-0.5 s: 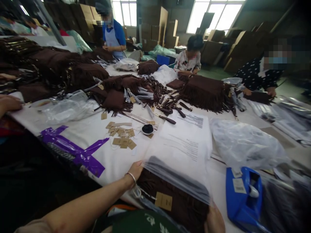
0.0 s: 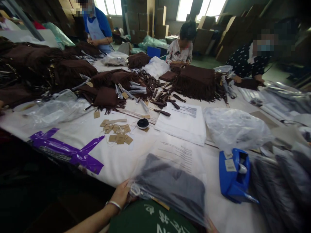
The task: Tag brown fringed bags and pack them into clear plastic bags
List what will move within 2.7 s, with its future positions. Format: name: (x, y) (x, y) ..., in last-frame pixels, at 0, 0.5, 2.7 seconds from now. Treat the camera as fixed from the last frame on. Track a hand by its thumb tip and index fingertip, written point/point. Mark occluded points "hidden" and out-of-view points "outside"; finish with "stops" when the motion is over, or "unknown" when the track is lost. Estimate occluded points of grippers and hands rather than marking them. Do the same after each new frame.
brown fringed bag: (173, 189) (179, 192) (179, 164)
clear plastic bag: (173, 176) (180, 180) (180, 166)
left hand: (136, 180)/(140, 180) (142, 183)/(144, 186) (160, 164)/(164, 160)

